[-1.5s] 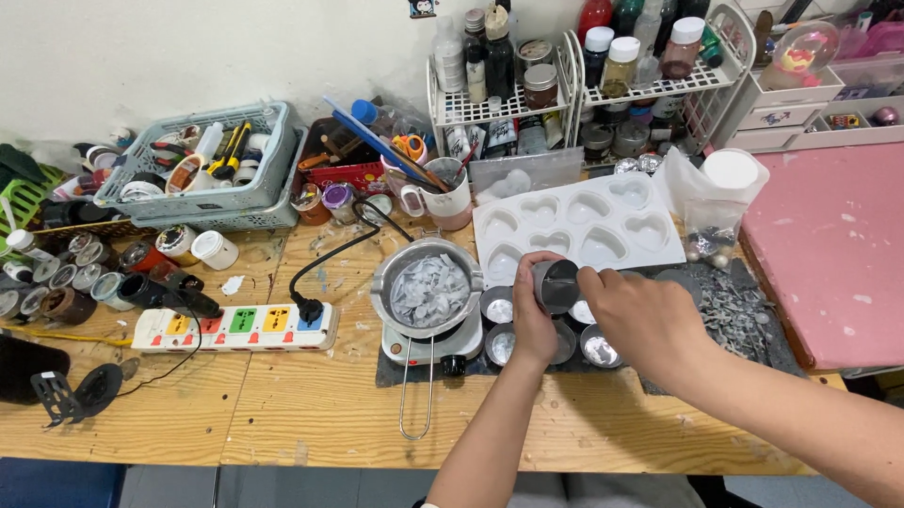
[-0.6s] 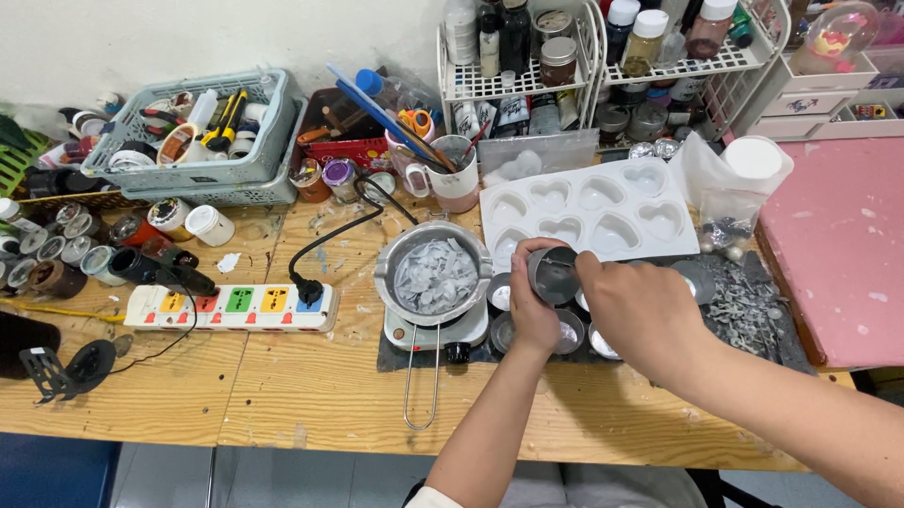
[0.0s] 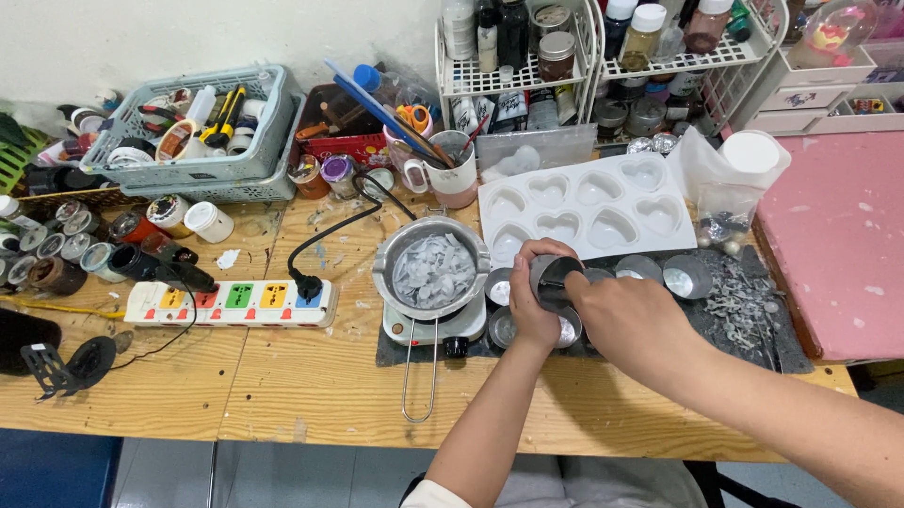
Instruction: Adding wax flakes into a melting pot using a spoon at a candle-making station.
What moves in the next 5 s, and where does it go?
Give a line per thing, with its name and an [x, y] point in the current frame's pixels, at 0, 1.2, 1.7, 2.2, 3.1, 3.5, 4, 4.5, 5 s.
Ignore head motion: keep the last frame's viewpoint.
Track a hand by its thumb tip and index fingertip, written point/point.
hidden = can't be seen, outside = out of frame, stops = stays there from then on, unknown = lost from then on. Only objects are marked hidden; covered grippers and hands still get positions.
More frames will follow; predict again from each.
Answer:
small round metal tin: [555, 279] [557, 278] [554, 282] [570, 289] hidden hidden hidden [550, 263] [550, 261]
metal spoon: [558, 284] [570, 271] [561, 282] [571, 300] [510, 241] [455, 234] [471, 244] [503, 220] [581, 251]
left hand: [517, 255]/[558, 259] [521, 250]/[562, 256] [523, 255]/[561, 262] [551, 254]/[587, 278] [534, 248]/[553, 239] [534, 252]/[541, 237] [534, 247]/[542, 237] [519, 243]/[553, 236] [509, 242]/[557, 242]
right hand: [599, 307]/[595, 298] [619, 294]/[612, 280] [603, 298]/[602, 295] [610, 319]/[608, 315] [510, 255]/[532, 269] [445, 265]/[491, 229] [466, 262]/[506, 232] [524, 230]/[526, 215] [618, 262]/[617, 242]

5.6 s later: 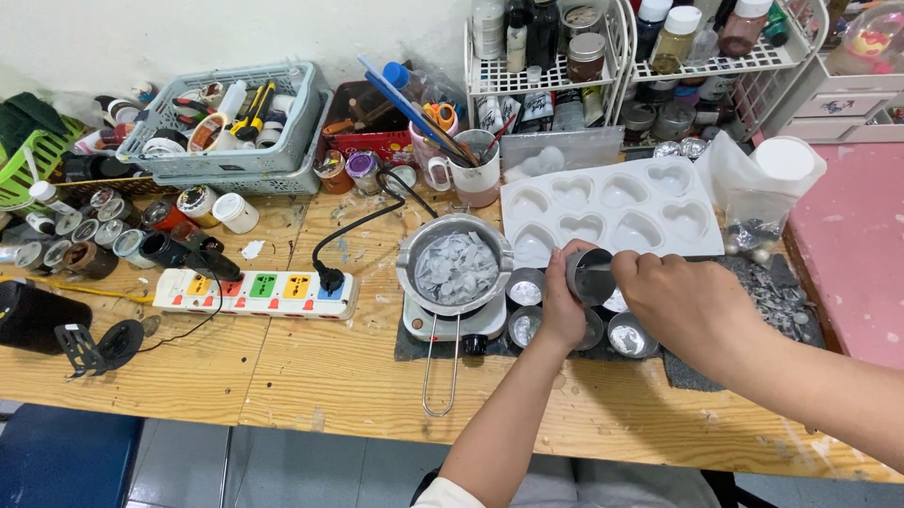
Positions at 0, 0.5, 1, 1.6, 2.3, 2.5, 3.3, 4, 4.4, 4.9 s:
small round metal tin: [590, 275] [590, 278] [586, 284] [591, 286] [601, 291] [606, 289] [593, 282] [582, 275] [587, 284] [592, 289]
metal spoon: [602, 267] [604, 266] [596, 285] [601, 291] [612, 301] [615, 302] [491, 237] [589, 274] [597, 284] [606, 297]
left hand: [552, 249]/[598, 261] [549, 255]/[593, 260] [550, 258]/[595, 267] [558, 266]/[601, 270] [582, 256]/[617, 280] [582, 252]/[620, 279] [577, 263]/[582, 248] [548, 247]/[591, 259] [560, 256]/[599, 271] [570, 261]/[607, 279]
right hand: [651, 286]/[649, 281] [639, 292]/[645, 279] [646, 311]/[641, 300] [647, 315]/[639, 304] [628, 318]/[635, 314] [621, 308]/[636, 307] [480, 263]/[523, 229] [634, 294]/[632, 285] [641, 309]/[632, 294] [644, 321]/[628, 306]

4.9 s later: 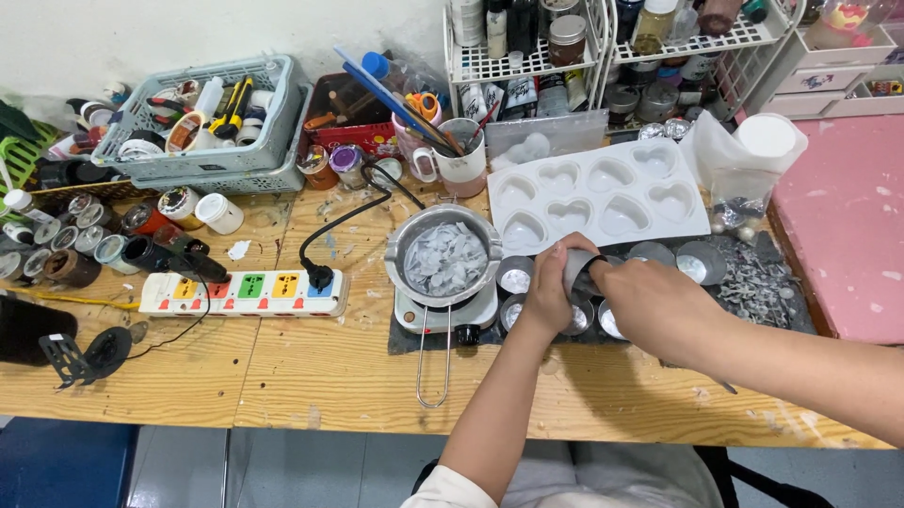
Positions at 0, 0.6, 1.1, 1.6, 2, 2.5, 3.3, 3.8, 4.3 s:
small round metal tin: [581, 271] [591, 269] [575, 256] [564, 258] [556, 260] [576, 252] [569, 271] [579, 273] [579, 270]
metal spoon: [595, 278] [611, 278] [592, 267] [475, 229] [502, 228] [588, 257] [578, 264] stops
left hand: [557, 244]/[595, 261] [572, 244]/[605, 261] [539, 232]/[579, 241] [547, 238]/[557, 219] [530, 230]/[561, 236] [537, 240]/[579, 228] [537, 244]/[582, 250] [557, 242]/[592, 261] [562, 235]/[595, 260]
right hand: [633, 300]/[617, 286] [628, 297]/[611, 290] [591, 276]/[602, 296] [472, 241]/[504, 225] [525, 226]/[525, 219] [638, 274]/[636, 261] [622, 289]/[615, 276] [626, 294]/[616, 288] [620, 295]/[612, 289]

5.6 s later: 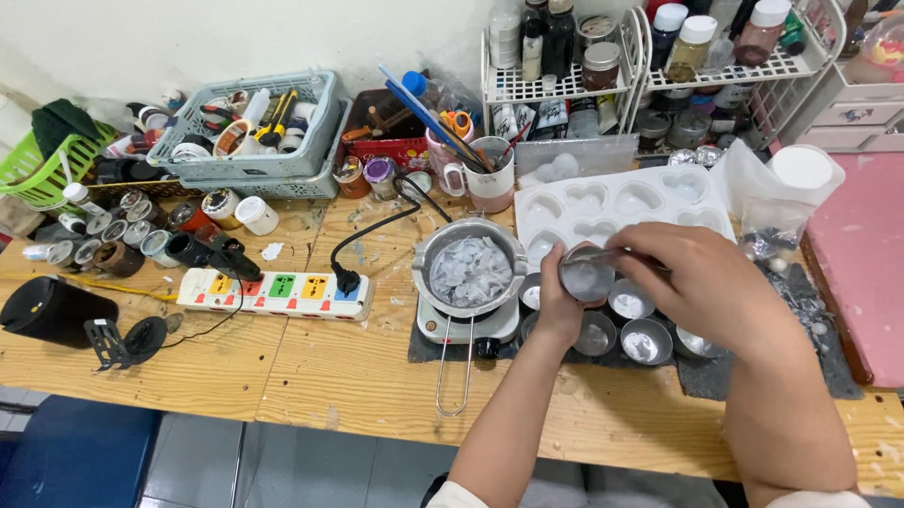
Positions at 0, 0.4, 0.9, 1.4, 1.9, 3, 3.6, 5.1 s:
small round metal tin: [586, 274] [592, 273] [601, 268] [601, 278] [605, 276] hidden hidden [596, 281]
metal spoon: [596, 255] [612, 272] [618, 263] [612, 276] [613, 280] [503, 251] [511, 274] [605, 281]
left hand: [553, 246]/[594, 250] [554, 244]/[598, 259] [567, 242]/[603, 254] [575, 246]/[608, 267] [582, 242]/[615, 265] [606, 279]/[605, 259] [591, 264]/[596, 248] [567, 256]/[606, 269]
right hand: [621, 263]/[615, 250] [636, 276]/[645, 274] [650, 285]/[653, 277] [643, 295]/[645, 288] [622, 296]/[631, 299] [493, 278]/[542, 249] [549, 272]/[511, 253] [638, 304]/[635, 294]

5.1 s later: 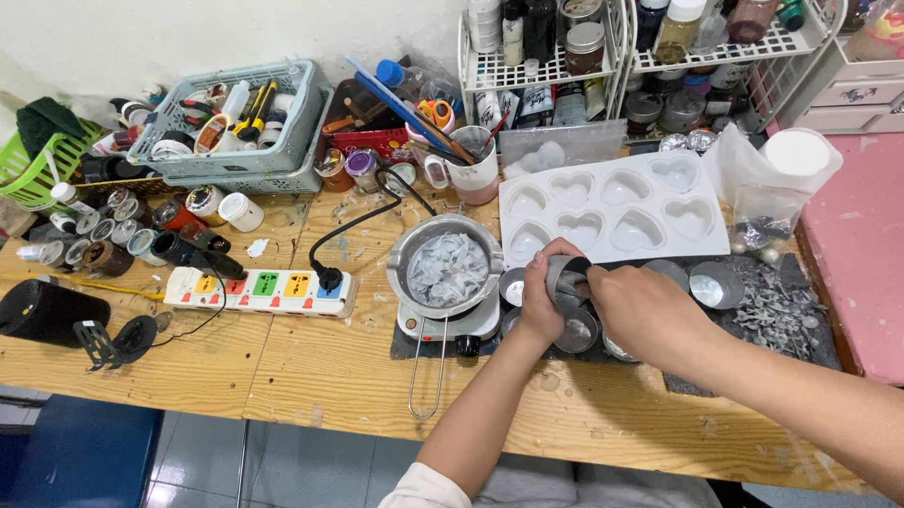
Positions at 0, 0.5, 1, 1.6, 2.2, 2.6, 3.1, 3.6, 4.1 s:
metal spoon: [576, 279] [581, 287] [522, 255] [470, 249] [571, 272] [573, 280] [586, 290] [586, 297] [473, 241]
left hand: [538, 254]/[579, 267] [549, 252]/[588, 276] [537, 248]/[564, 251] [559, 260]/[566, 238] [533, 244]/[578, 261] [543, 250]/[582, 271] [557, 257]/[593, 283] [547, 260]/[589, 272] [568, 262]/[575, 247]
right hand: [609, 303]/[606, 292] [583, 303]/[605, 306] [532, 260]/[554, 278] [474, 262]/[509, 241] [623, 293]/[615, 278] [615, 308]/[614, 298] [620, 319]/[607, 307] [576, 302]/[595, 323] [468, 257]/[507, 242]

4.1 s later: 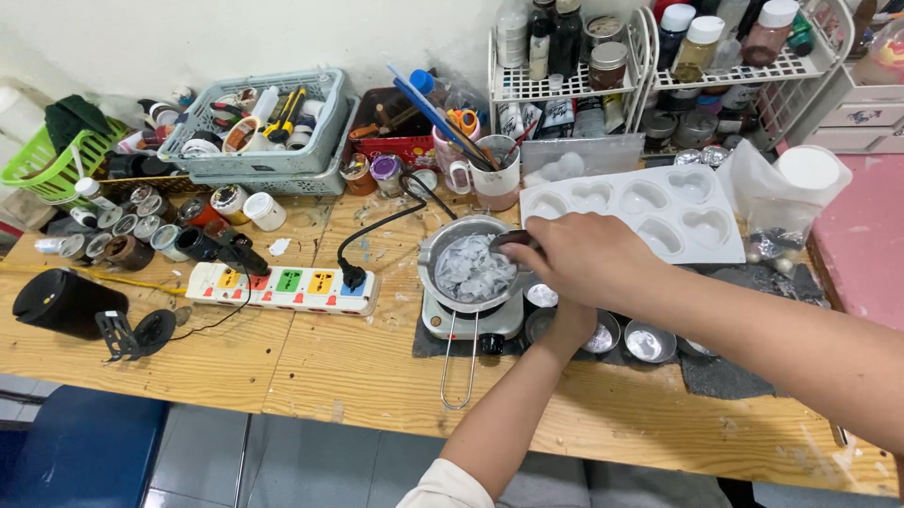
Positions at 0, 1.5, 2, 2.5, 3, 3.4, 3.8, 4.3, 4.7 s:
small round metal tin: hidden [608, 283] [608, 289] [618, 293] [620, 294] [596, 275] [593, 278] [590, 280] [611, 285]
metal spoon: [513, 241] [619, 281] [616, 291] [624, 299] [630, 306] [614, 291] [502, 259] [559, 239] [622, 290]
left hand: [592, 269]/[598, 255] [583, 249]/[623, 270] [588, 251]/[621, 281] [605, 260]/[634, 287] [604, 260]/[639, 282] [557, 253]/[597, 257] [599, 278]/[598, 254] [558, 247]/[598, 243] [589, 247]/[628, 279]
right hand: [509, 255]/[544, 243] [670, 299]/[668, 286] [661, 310]/[664, 301] [666, 325]/[661, 318] [625, 313]/[642, 324] [615, 296]/[625, 330] [507, 275]/[545, 261] [565, 253]/[598, 238] [667, 307]/[668, 294]

